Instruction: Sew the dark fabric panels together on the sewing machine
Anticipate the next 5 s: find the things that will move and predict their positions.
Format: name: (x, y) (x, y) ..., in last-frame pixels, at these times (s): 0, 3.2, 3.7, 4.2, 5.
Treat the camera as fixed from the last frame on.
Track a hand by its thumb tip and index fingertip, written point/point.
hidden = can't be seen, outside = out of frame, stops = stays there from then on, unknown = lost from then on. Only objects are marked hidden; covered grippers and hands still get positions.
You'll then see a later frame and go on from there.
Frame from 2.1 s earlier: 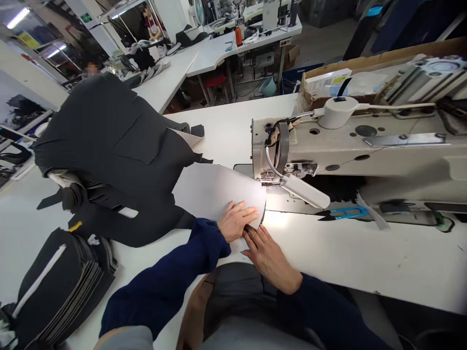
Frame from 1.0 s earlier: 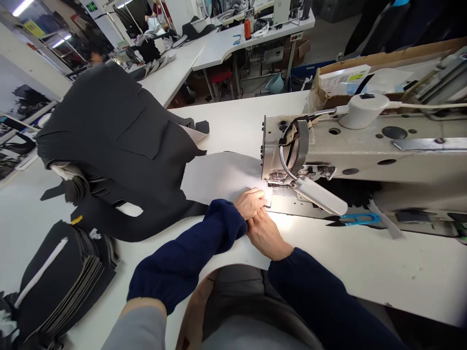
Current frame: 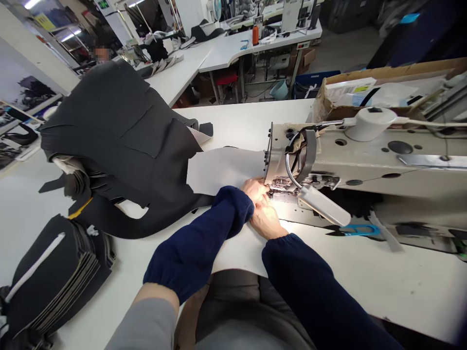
large dark fabric panel: (124, 117) (124, 117) (121, 116) (142, 168) (173, 201)
small grey-backed fabric panel: (44, 261) (44, 261) (44, 261) (44, 261) outside

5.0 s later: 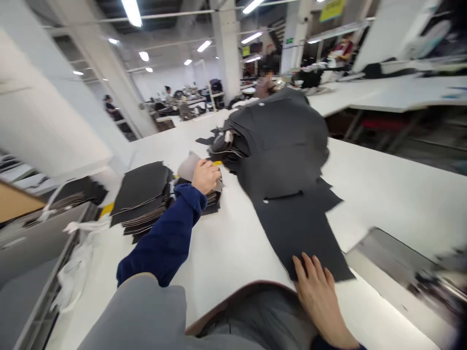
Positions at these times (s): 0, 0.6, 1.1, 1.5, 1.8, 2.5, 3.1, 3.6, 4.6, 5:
large dark fabric panel: (292, 209) (305, 201) (308, 204) (310, 200) (312, 200) (310, 196) (325, 203) (323, 202) (318, 202) (315, 200)
small grey-backed fabric panel: (191, 168) (304, 264) (314, 265) (319, 257) (326, 252) (336, 249) (338, 247) (340, 247) (344, 237) (345, 230)
left hand: (216, 176)/(219, 182) (363, 337)/(387, 319) (400, 326)/(387, 304) (399, 303)/(384, 290) (411, 294)/(393, 283) unknown
right hand: (301, 275)/(294, 259) outside outside outside/(352, 341) outside/(367, 339) (396, 344)/(373, 334) (361, 333)/(366, 318) (349, 319)/(360, 307) (364, 301)/(360, 285) (368, 293)/(366, 277)

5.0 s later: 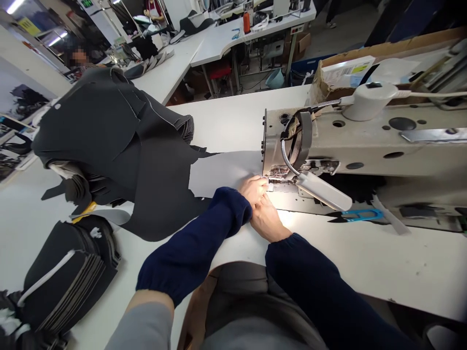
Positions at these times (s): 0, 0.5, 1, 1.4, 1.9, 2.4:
large dark fabric panel: (162, 185) (164, 184) (163, 185) (162, 186) (159, 186) (139, 200)
small grey-backed fabric panel: (225, 174) (225, 169) (225, 169) (225, 168) (223, 171) (215, 199)
right hand: (251, 208)/(247, 198) (251, 201)/(247, 191) (265, 215)/(258, 207) (269, 214)/(262, 207) (268, 211)/(261, 207) (332, 227)/(335, 208)

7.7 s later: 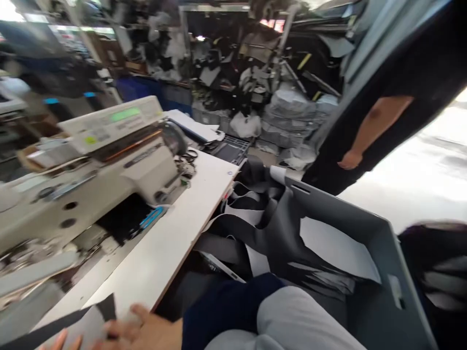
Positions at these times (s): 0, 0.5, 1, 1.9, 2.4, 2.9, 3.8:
large dark fabric panel: (44, 331) outside outside hidden hidden hidden hidden
small grey-backed fabric panel: (84, 329) outside outside outside outside outside outside

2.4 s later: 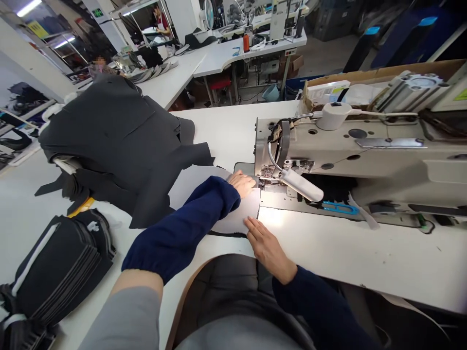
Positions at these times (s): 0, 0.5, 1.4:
small grey-backed fabric panel: (215, 199) (219, 189) (217, 185)
left hand: (254, 188)/(249, 188) (257, 180)/(253, 180) (239, 220)/(253, 212)
right hand: (256, 237)/(247, 235) (257, 224)/(249, 226) (246, 235)/(243, 223)

